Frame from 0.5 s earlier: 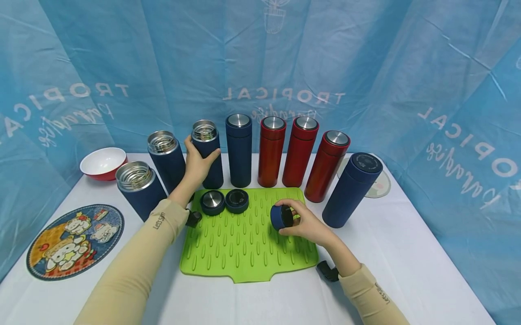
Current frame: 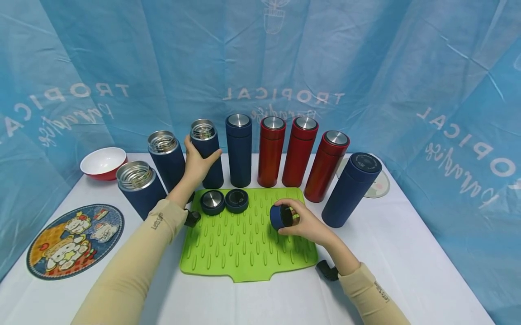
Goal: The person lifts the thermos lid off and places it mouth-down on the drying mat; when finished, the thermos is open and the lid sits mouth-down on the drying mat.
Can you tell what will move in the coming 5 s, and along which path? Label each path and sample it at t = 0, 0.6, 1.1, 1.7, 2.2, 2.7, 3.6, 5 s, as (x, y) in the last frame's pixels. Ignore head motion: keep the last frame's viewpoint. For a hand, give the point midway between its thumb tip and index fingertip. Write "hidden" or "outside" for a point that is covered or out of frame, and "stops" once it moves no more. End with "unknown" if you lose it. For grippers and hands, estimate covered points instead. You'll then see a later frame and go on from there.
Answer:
navy lid with black top: (281, 217) (280, 214) (281, 211) (278, 204) (272, 197) (264, 195) (259, 198) (261, 200)
left hand: (200, 140) (200, 147) (201, 163) (200, 188) (196, 201) (195, 212) (189, 226) (188, 227)
right hand: (271, 216) (269, 214) (271, 211) (268, 203) (259, 195) (256, 193) (252, 196) (290, 205)

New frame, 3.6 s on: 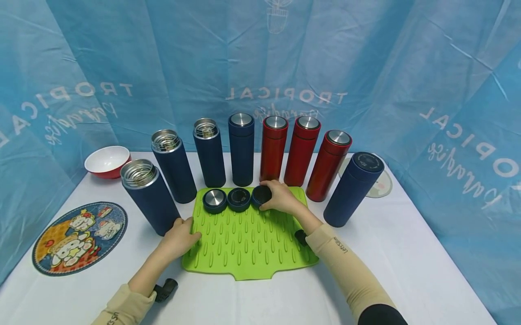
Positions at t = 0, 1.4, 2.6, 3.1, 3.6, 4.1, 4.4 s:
left hand: (191, 225) (190, 225) (190, 225) (212, 179) (232, 155) (234, 145) (235, 143)
right hand: (254, 195) (292, 204) (301, 221) stops

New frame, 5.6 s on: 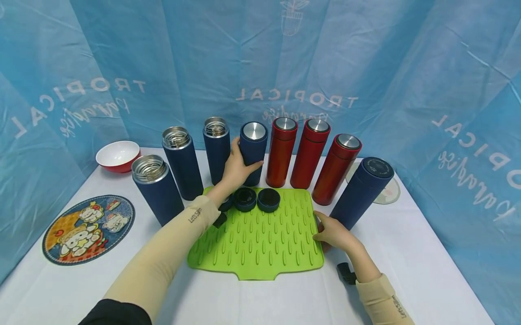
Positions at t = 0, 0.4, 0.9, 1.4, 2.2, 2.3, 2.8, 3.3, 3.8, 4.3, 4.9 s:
navy blue thermos body: (252, 161) (253, 158) (237, 156) (236, 177) (231, 202) (229, 204) (232, 206) (232, 206) (232, 206) (232, 207) (233, 210)
navy lid with silver top: (254, 134) (255, 129) (229, 118) (246, 141) (282, 196) (281, 201) (284, 208) (286, 210) (286, 211) stops
left hand: (247, 148) (247, 145) (231, 143) (236, 164) (257, 200) (256, 204) (259, 208) (260, 209) stops
right hand: (306, 224) (305, 224) (305, 224) (305, 224) (304, 216) (302, 209) (286, 195) (280, 202) (279, 204) (278, 209) (278, 221)

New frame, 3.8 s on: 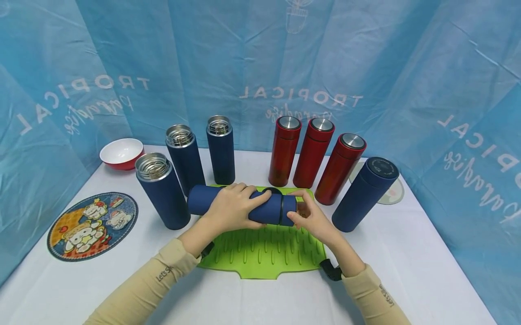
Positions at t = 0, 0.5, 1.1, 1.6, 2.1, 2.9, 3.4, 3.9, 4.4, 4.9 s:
right hand: (282, 203) (281, 209) (281, 220) (281, 212) (289, 198) (284, 210) (285, 202) (284, 208) (288, 197) (286, 205)

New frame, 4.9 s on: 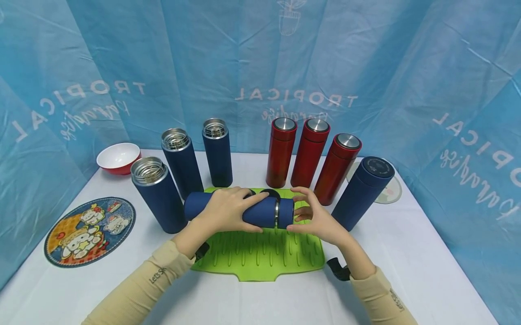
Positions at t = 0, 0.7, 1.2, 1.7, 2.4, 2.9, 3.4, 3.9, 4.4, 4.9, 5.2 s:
navy blue thermos body: (231, 209) (232, 210) (232, 210) (232, 210) (238, 202) (240, 170) (249, 154) stops
navy lid with silver top: (287, 214) (287, 214) (288, 214) (288, 214) (299, 210) (299, 212) (298, 213) (297, 212) (299, 213) (298, 212) (296, 209)
left hand: (259, 212) (260, 212) (260, 213) (259, 212) (254, 194) (236, 150) (243, 141) (246, 142) (244, 138) (242, 139) (240, 141)
right hand: (283, 206) (285, 207) (284, 206) (284, 214) (295, 212) (294, 215) (293, 216) (293, 216) (294, 216) (293, 215) (292, 211)

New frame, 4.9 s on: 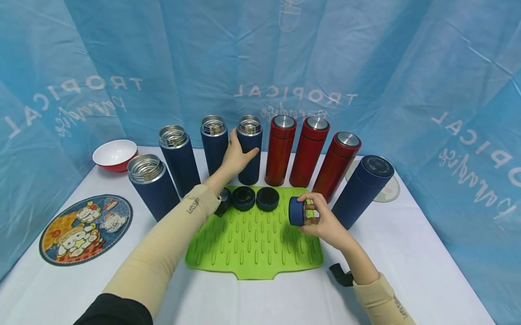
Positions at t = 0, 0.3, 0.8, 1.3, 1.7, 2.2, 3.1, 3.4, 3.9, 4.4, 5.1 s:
navy lid with silver top: (297, 211) (295, 207) (295, 202) (295, 196) (292, 195) (291, 198) stops
left hand: (241, 137) (239, 139) (233, 151) (218, 177) (210, 201) (203, 218) (196, 222) (194, 227) (197, 231) stops
right hand: (292, 214) (291, 210) (286, 202) (283, 194) (283, 193) (282, 197) (282, 173) (283, 159) (278, 150) stops

